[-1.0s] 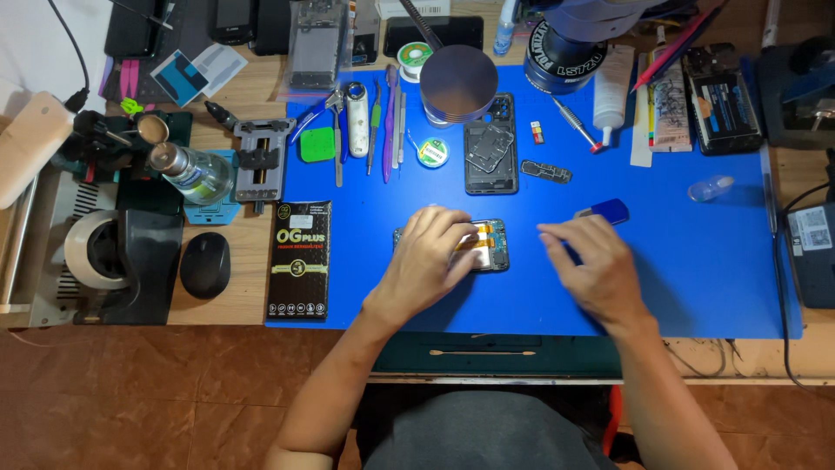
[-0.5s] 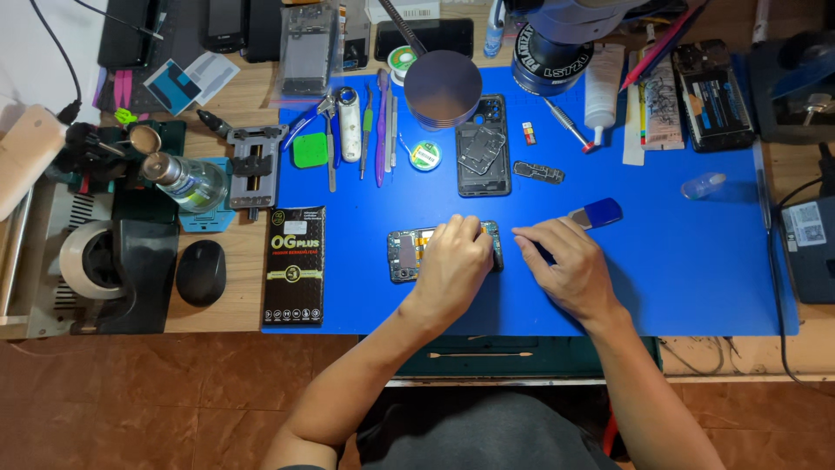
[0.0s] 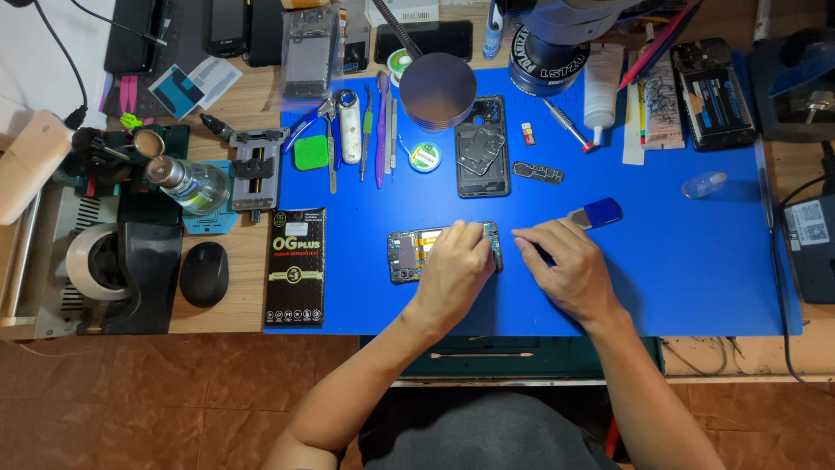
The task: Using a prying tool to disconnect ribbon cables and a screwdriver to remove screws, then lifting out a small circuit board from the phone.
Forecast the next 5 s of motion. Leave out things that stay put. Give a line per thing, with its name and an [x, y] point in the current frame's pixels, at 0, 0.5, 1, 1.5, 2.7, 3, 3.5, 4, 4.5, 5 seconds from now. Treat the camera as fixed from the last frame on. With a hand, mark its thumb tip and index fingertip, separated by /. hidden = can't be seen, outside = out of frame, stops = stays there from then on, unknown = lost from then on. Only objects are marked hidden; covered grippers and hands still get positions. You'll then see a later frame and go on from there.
blue-handled metal prying blade: [598, 214] [598, 214] [598, 214] [598, 214] [589, 225] [508, 271] [497, 278] [503, 273] [519, 248] [515, 249]
left hand: [486, 251]/[482, 253] [487, 249]/[484, 250] [486, 250]/[484, 249] [487, 251]/[484, 251] [473, 284]/[457, 252] [471, 276]/[460, 247] [471, 273]/[462, 245] [470, 272]/[462, 245] [492, 271]/[467, 250] [491, 270]/[469, 248]
right hand: [514, 238]/[513, 236] [516, 237]/[514, 235] [515, 239]/[513, 235] [515, 239]/[512, 237] [579, 231]/[587, 221] [527, 269]/[515, 254] [513, 285]/[495, 269] [518, 277]/[501, 263] [512, 241]/[517, 245] [507, 245]/[513, 243]

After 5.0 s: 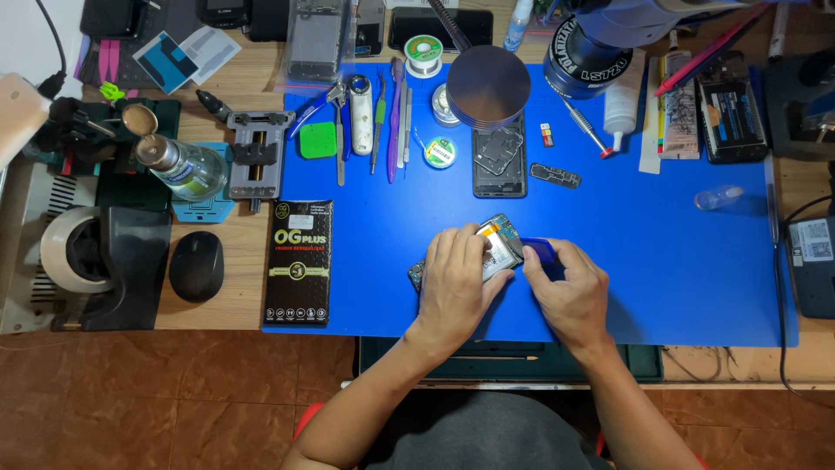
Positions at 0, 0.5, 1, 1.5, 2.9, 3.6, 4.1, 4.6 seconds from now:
blue-handled metal prying blade: [538, 253] [521, 267] [515, 268] [512, 267] [508, 265] [507, 259] [540, 228] [563, 222]
left hand: [506, 272]/[486, 249] [502, 273]/[486, 249] [500, 272]/[486, 248] [500, 270]/[486, 248] [502, 268]/[486, 250] [501, 271]/[486, 251] [508, 274]/[485, 249] [471, 236]/[460, 241]
right hand: [527, 248]/[532, 246] [511, 267]/[515, 261] [511, 277]/[511, 264] [509, 274]/[510, 264] [505, 274]/[507, 261] [516, 266]/[511, 255] [534, 230]/[538, 216] [555, 235]/[566, 206]

